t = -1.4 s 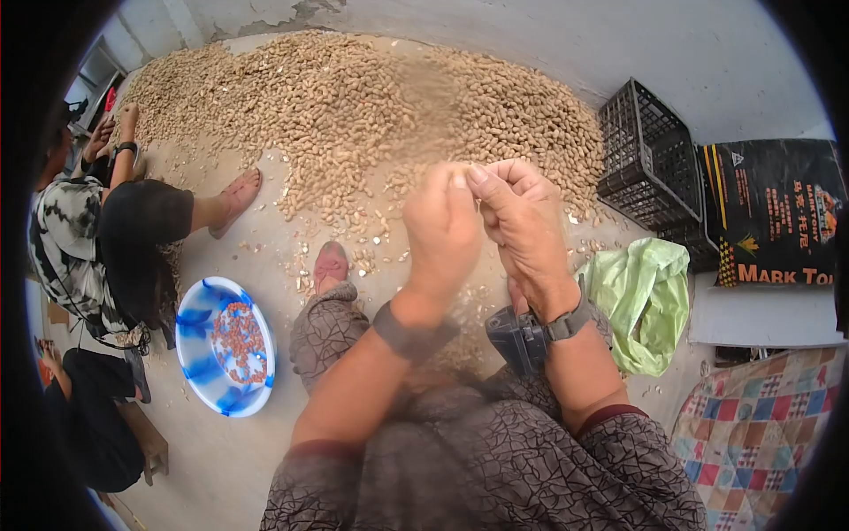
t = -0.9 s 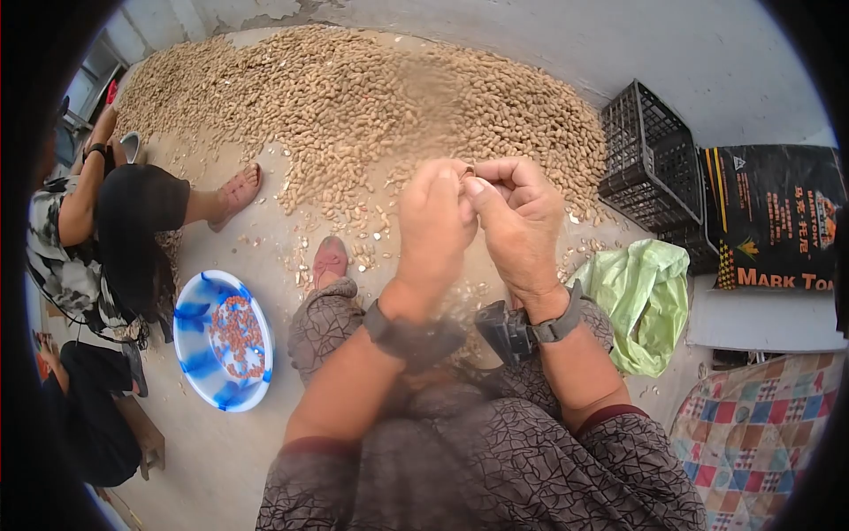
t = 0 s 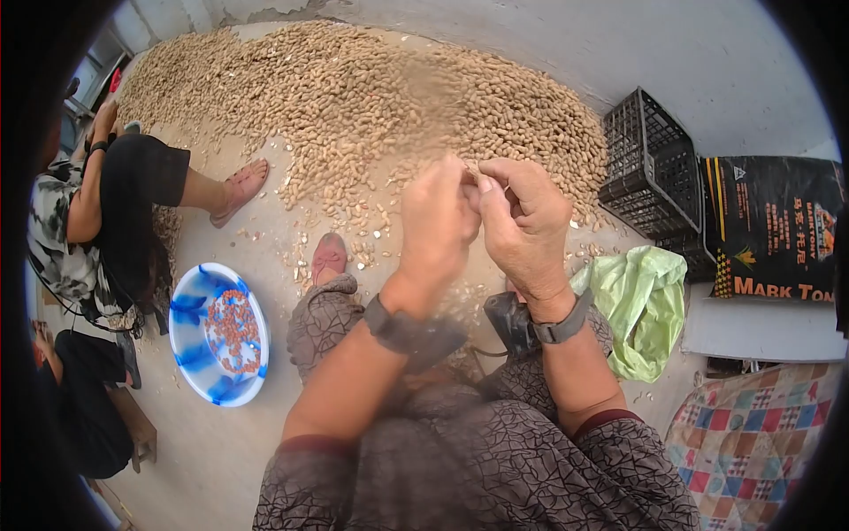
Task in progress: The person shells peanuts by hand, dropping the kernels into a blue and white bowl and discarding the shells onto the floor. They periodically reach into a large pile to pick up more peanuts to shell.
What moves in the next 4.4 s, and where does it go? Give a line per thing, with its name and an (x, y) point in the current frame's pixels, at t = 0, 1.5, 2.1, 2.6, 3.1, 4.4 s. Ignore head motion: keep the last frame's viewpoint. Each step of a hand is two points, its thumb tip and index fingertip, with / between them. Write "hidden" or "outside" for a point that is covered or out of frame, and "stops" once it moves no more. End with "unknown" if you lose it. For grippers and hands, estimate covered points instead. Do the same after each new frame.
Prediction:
peanut in shell: (472, 170) (489, 174) (487, 171) (485, 177) stops
left hand: (452, 156)/(470, 182) (475, 181)/(492, 182) (473, 175)/(486, 176) (473, 178)/(486, 179) (476, 181)/(485, 183) (477, 168)/(483, 162)
right hand: (492, 184)/(487, 172) (504, 181)/(505, 176) (503, 177)/(501, 174) (498, 176)/(499, 174) (499, 183)/(506, 181) (504, 167)/(495, 177)

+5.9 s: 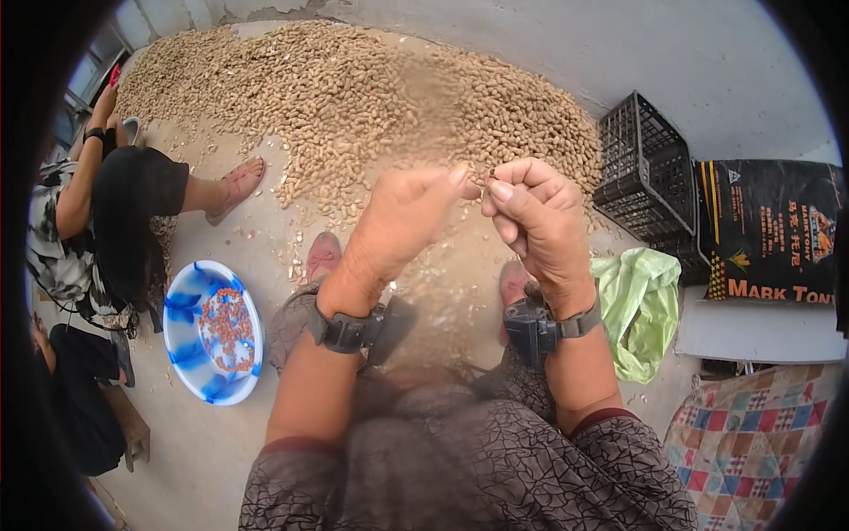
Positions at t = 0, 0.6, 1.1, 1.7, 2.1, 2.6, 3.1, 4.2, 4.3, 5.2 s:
peanut in shell: (491, 178) (484, 182) (494, 186) (476, 187) (461, 191) hidden hidden hidden hidden hidden
handful of red peanut kernels: hidden hidden hidden hidden hidden (346, 200) (328, 193) (294, 193) (292, 194) hidden
left hand: (462, 174)/(473, 197) (480, 180)/(489, 206) (483, 180)/(495, 208) (446, 173)/(464, 211) (446, 173)/(459, 193) (356, 159)/(364, 184) (325, 152)/(329, 171) (289, 163)/(304, 169) (284, 166)/(300, 172) (284, 177)/(299, 183)
right hand: (498, 184)/(495, 179) (491, 194)/(489, 196) (513, 177)/(501, 183) (485, 185)/(483, 188) (475, 185)/(476, 186) (448, 217)/(439, 225) (430, 235)/(412, 224) (422, 237)/(423, 242) (417, 244)/(422, 247) (427, 221)/(425, 218)

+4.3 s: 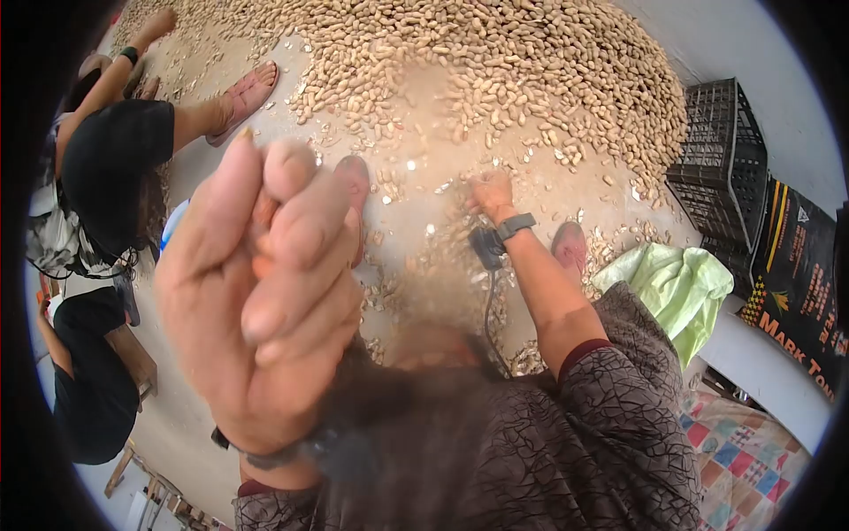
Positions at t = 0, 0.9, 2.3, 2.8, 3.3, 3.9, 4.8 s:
handful of red peanut kernels: (264, 228) hidden hidden hidden hidden hidden (323, 241)
left hand: (244, 142)/(274, 176) (252, 159)/(281, 192) (285, 147)/(316, 190) (277, 150)/(311, 196) (297, 143)/(322, 190) (308, 141)/(334, 196) (294, 148)/(359, 165)
right hand: (466, 183)/(471, 187) (484, 160)/(481, 155) (498, 175)/(504, 176) (498, 186)/(494, 189) (495, 173)/(499, 178) (512, 175)/(505, 175) (492, 170)/(487, 167)

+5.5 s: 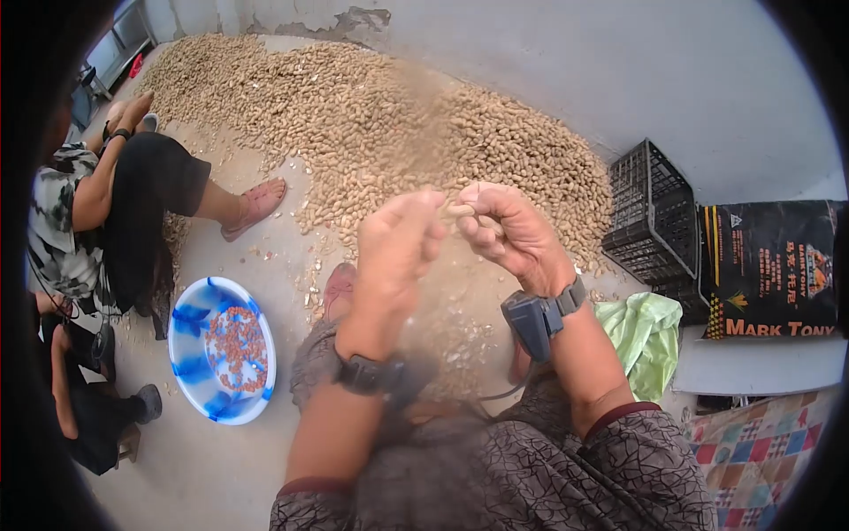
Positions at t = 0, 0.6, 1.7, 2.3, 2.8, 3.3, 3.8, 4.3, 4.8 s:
peanut in shell: (459, 210) (534, 223) (564, 236) (557, 229) (552, 223) (533, 226) (538, 223) (560, 242) (544, 247)
left hand: (426, 197)/(441, 201) (531, 222)/(537, 219) (557, 238)/(570, 241) (552, 260)/(575, 250) (538, 224)/(551, 221) (528, 224)/(538, 221) (524, 217)/(540, 211) (551, 239)/(560, 229) (530, 228)/(540, 232)
right hand: (476, 198)/(465, 201) (538, 219)/(531, 226) (568, 242)/(542, 224) (575, 238)/(548, 230) (564, 226)/(552, 233) (544, 232)/(534, 240) (552, 225)/(539, 230) (568, 243)/(564, 252) (549, 249)/(553, 262)

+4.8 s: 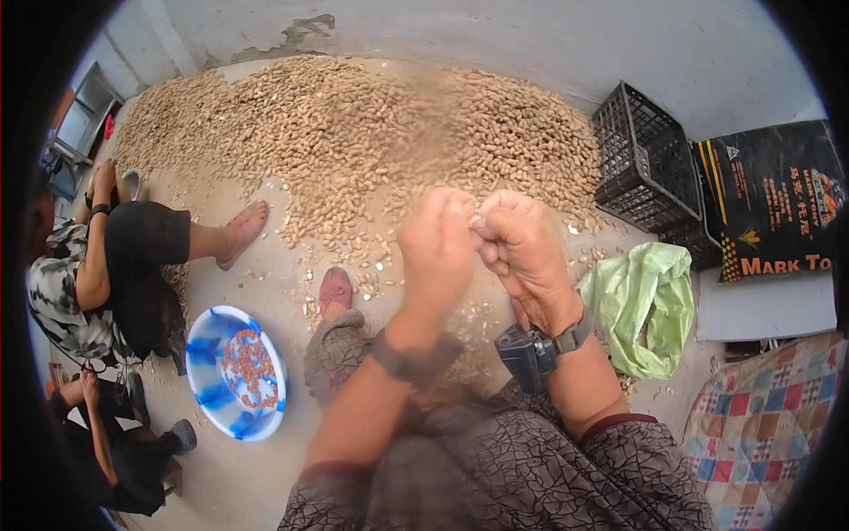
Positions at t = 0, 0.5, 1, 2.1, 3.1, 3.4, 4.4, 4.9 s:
peanut in shell: (475, 220) (462, 203) (470, 203) (471, 215) (471, 220) (467, 223) (457, 254) hidden
left hand: (454, 203)/(469, 204) (442, 200)/(460, 201) (458, 189)/(474, 208) (465, 208)/(476, 213) (468, 229)/(481, 227) (461, 233)/(482, 228) (455, 261)/(471, 262) (340, 220)/(350, 236)
right hand: (481, 221)/(487, 235) (472, 204)/(471, 218) (481, 203)/(476, 215) (480, 198)/(475, 204) (484, 221)/(482, 223) (483, 228)/(484, 232) (465, 250)/(462, 254) (445, 278)/(451, 289)

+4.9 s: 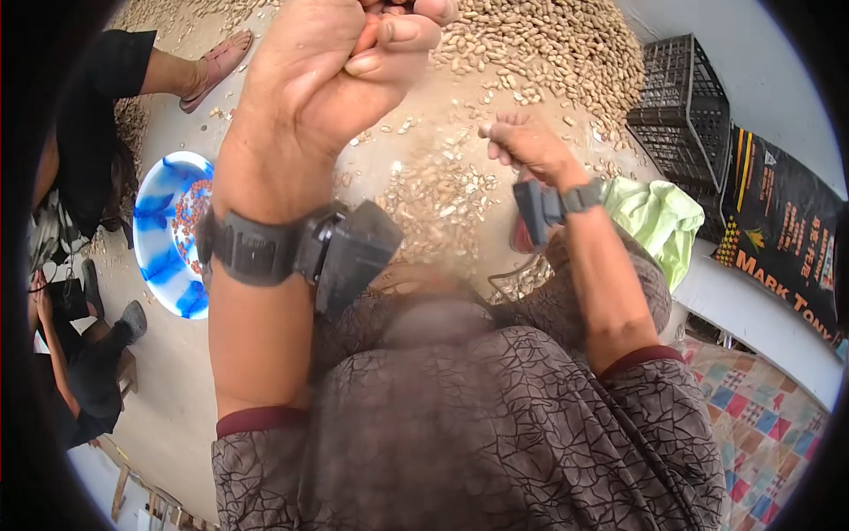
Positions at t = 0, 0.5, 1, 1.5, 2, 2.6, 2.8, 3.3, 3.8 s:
handful of red peanut kernels: (371, 27) (320, 24) (304, 23) hidden hidden hidden hidden hidden hidden
peanut in shell: hidden hidden hidden outside (596, 16) (666, 65) (665, 62) (662, 55) (660, 48)
left hand: outside outside outside outside (596, 15)/(612, 34) (669, 65)/(678, 77) (710, 83)/(712, 90) (681, 64)/(687, 101) (649, 38)/(666, 41)
right hand: (481, 128)/(485, 143) (446, 166)/(454, 177) (440, 162)/(444, 169) outside (620, 17)/(595, 14) (678, 71)/(649, 45) (703, 79)/(661, 54) (693, 70)/(660, 56) (689, 58)/(663, 61)

